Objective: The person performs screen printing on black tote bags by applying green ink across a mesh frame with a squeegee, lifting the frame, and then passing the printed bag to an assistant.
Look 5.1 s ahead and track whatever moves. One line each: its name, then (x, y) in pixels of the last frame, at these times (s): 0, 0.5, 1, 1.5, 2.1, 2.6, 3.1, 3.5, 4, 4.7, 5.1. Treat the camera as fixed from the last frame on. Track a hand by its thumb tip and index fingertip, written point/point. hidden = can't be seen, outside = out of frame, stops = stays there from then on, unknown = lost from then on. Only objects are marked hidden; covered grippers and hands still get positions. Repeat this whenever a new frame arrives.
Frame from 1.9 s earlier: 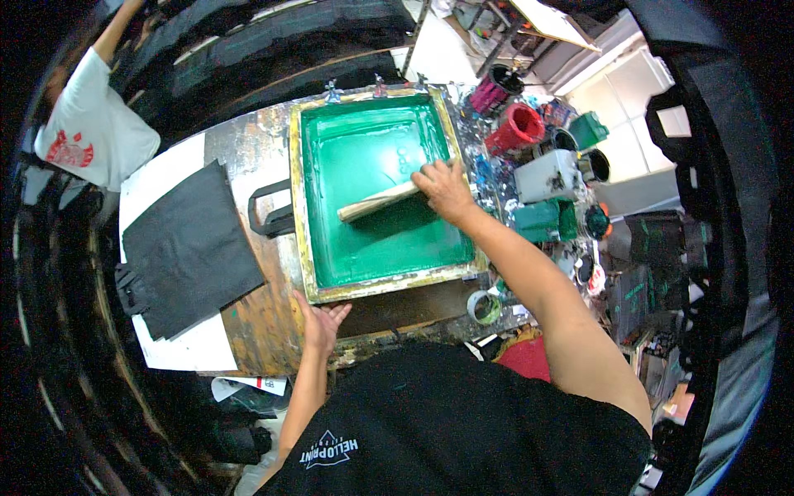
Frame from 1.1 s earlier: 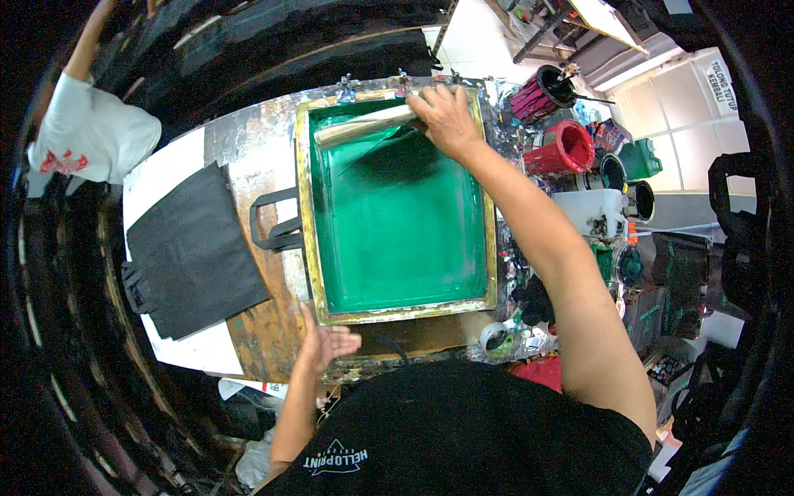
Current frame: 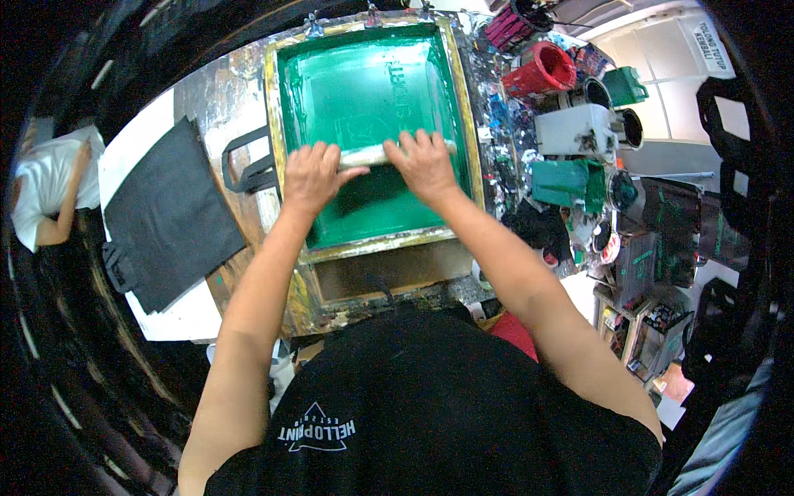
wooden squeegee: (366, 156) (372, 208) (365, 217) (308, 19) outside outside (350, 8) (322, 7) outside (298, 36) (366, 179)
screen printing frame with green mesh: (370, 136) (370, 136) (376, 136) (362, 67) (331, 32) (368, 38) (369, 47) (337, 60) (351, 44) (355, 59) (374, 129)
black tote bag: (253, 171) (253, 171) (253, 171) (370, 141) (212, 178) (58, 162) (58, 162) (58, 162) (58, 162) hidden hidden
black tote bag: (171, 217) (171, 217) (171, 217) (171, 217) (171, 217) (179, 249) (169, 210) (258, 175) (363, 137) (244, 161) (244, 161)
left hand: (362, 171)/(331, 164) (363, 233)/(329, 194) (309, 250)/(269, 228) (310, 201)/(285, 198) (132, 234)/(133, 238) (240, 230)/(210, 222) (212, 226)/(214, 224) (347, 241)/(325, 194) (452, 242)/(448, 184) (296, 265)/(293, 154) (254, 263)/(300, 231)
right hand: (401, 156)/(391, 145) (412, 204)/(399, 188) (407, 225)/(402, 189) outside outside outside (429, 16)/outside (403, 6)/outside outside (364, 16)/outside (428, 184)/(411, 149)

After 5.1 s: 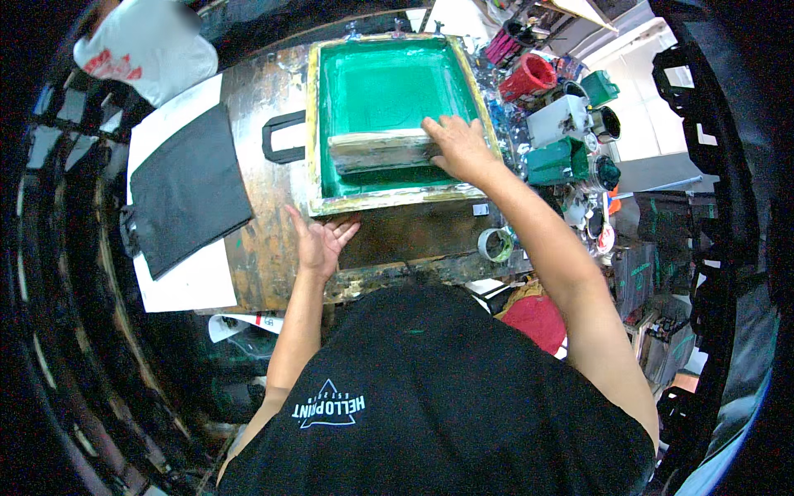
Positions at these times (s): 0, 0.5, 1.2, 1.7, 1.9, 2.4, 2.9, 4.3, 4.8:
wooden squeegee: (391, 150) (389, 153) (375, 52) (379, 63) (382, 102) (398, 185) (391, 188) outside outside
screen printing frame with green mesh: (397, 118) (394, 123) (397, 124) (397, 124) (397, 124) (397, 124) (397, 124) (399, 36) (410, 36)
left hand: (285, 209)/(326, 200) (299, 215)/(334, 211) (336, 172)/(338, 213) (376, 69)/(346, 65) (382, 111)/(351, 104) (399, 195)/(367, 187) (338, 228)/(316, 202) (183, 180)/(158, 188) (241, 212)/(230, 202)
right hand: (440, 158)/(428, 126) (430, 151)/(417, 139) (406, 43)/(393, 33) (407, 66)/(398, 56) (412, 103)/(405, 95) (430, 187)/(422, 177) (430, 195)/(416, 177) outside outside

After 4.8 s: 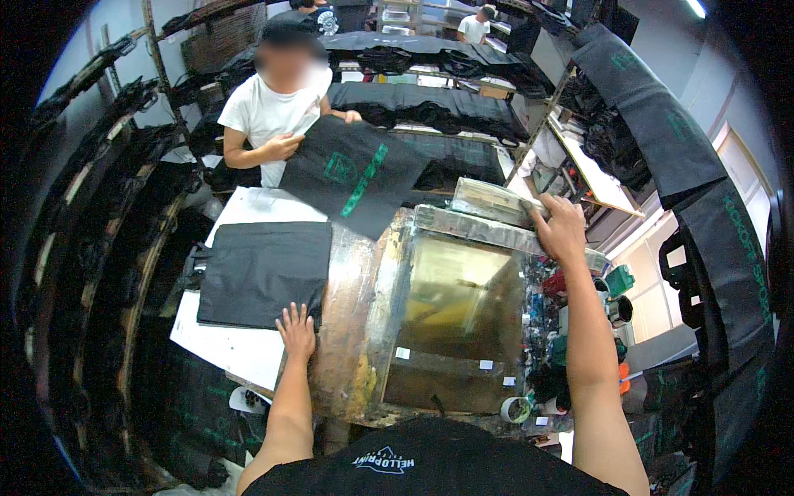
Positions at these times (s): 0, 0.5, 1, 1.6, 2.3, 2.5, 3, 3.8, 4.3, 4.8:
wooden squeegee: (500, 202) (496, 194) (507, 190) (495, 207) (453, 327) (449, 344) (455, 249) (462, 238) (452, 316) (444, 347)
screen printing frame with green mesh: (496, 236) (491, 226) (499, 221) (497, 227) (466, 298) (464, 298) (456, 306) (466, 297) stops
black tote bag: (267, 273) (332, 284) (451, 296) (459, 304) (377, 287) stops
left hand: (309, 319)/(302, 306) (395, 328)/(372, 302) (470, 379)/(470, 337) (487, 372)/(479, 330) (373, 340)/(390, 346) (376, 343)/(391, 349) (373, 349)/(386, 360) (455, 241)/(438, 228) (444, 324)/(428, 310) (432, 372)/(420, 325)
right hand: (529, 207)/(541, 203) (527, 201)/(539, 194) (528, 185)/(540, 202) (522, 190)/(540, 203) (487, 343)/(487, 317) (483, 351)/(479, 332) (480, 254)/(474, 243) (479, 244)/(475, 235) (473, 324)/(469, 315) (472, 358)/(468, 343)

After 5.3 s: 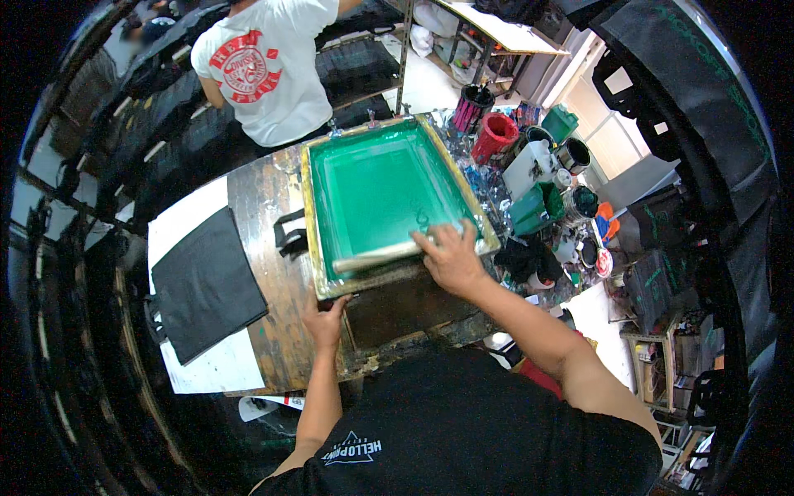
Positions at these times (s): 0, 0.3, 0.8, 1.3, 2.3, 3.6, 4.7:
wooden squeegee: (391, 254) (363, 132) (337, 65) (354, 83) (347, 94) (381, 226) (358, 148)
screen printing frame with green mesh: (391, 198) (379, 168) (353, 112) (367, 121) (362, 129) (383, 193) (387, 217)
black tote bag: (292, 238) (292, 238) (362, 217) (262, 212) (262, 212) (262, 212) hidden
black tote bag: (206, 285) (206, 285) (206, 285) (206, 285) hidden (289, 227) (289, 227)
left hand: (345, 297)/(316, 279) (314, 222)/(270, 212) (278, 234)/(272, 236) (227, 282)/(199, 282) unknown
right hand: (426, 258)/(415, 234) (388, 138)/(401, 105) (365, 60)/(382, 35) (394, 79)/(405, 54) (385, 86)/(401, 57) (428, 225)/(414, 202) (391, 143)/(380, 131)

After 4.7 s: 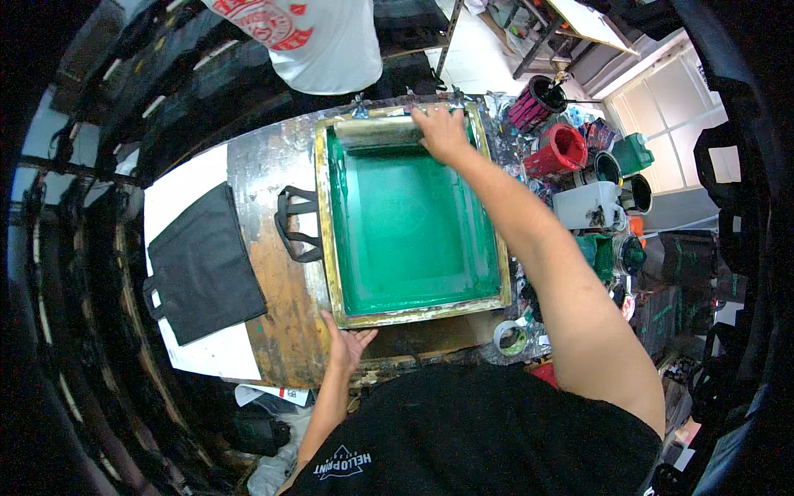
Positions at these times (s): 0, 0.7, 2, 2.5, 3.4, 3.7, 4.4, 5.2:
wooden squeegee: (385, 130) (383, 123) (405, 288) (381, 176) (347, 79) (375, 117) (400, 94) (353, 96)
screen printing frame with green mesh: (409, 213) (410, 216) (410, 216) (405, 198) (368, 129) (393, 155) (392, 136) (394, 140)
black tote bag: (298, 224) (298, 224) (298, 224) (298, 224) (231, 241) (221, 245) (221, 245) hidden
black tote bag: (205, 265) (205, 265) (205, 265) (205, 265) (205, 265) (205, 265) (198, 258) (401, 205)
left hand: (321, 312)/(354, 309) (378, 133)/(349, 129) (355, 317)/(332, 291) (317, 259)/(264, 236) (169, 253)/(162, 254) (257, 293)/(238, 279) (236, 272)/(239, 269) (437, 262)/(443, 240)
right hand: (428, 129)/(416, 113) (417, 123)/(406, 110) (446, 292)/(433, 277) (437, 181)/(461, 133) (424, 72)/(458, 30) (424, 123)/(460, 91) (458, 105)/(487, 71) (397, 72)/(456, 67)

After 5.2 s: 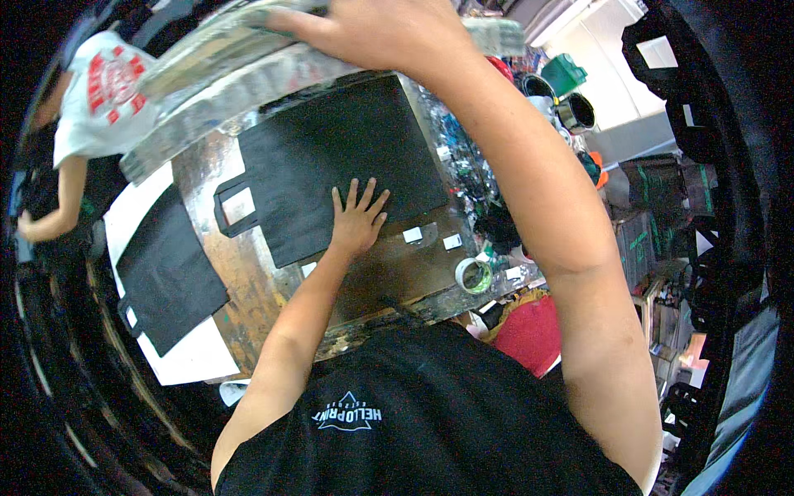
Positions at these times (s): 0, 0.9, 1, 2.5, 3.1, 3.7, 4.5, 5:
wooden squeegee: (236, 43) (330, 196) (331, 199) (305, 92) (331, 162) (355, 236) (270, 87) outside
screen printing frame with green mesh: (292, 81) (332, 174) (337, 174) (344, 169) (344, 169) (344, 169) (315, 111) (329, 39)
black tote bag: (341, 167) (238, 208) (238, 208) (238, 208) (238, 208) (238, 208) (238, 208) (331, 159)
left hand: (383, 213)/(386, 190) (230, 296)/(275, 260) (240, 296)/(281, 263) (291, 137)/(271, 125) (326, 174)/(301, 173) (347, 268)/(307, 241) (284, 220)/(236, 222) (258, 198)/(254, 198)
right hand: (258, 9)/(330, 2) (387, 186)/(370, 153) (387, 191)/(370, 159) (336, 82)/(326, 74) (361, 155)/(352, 148) (390, 234)/(380, 219) (325, 80)/(350, 31) outside

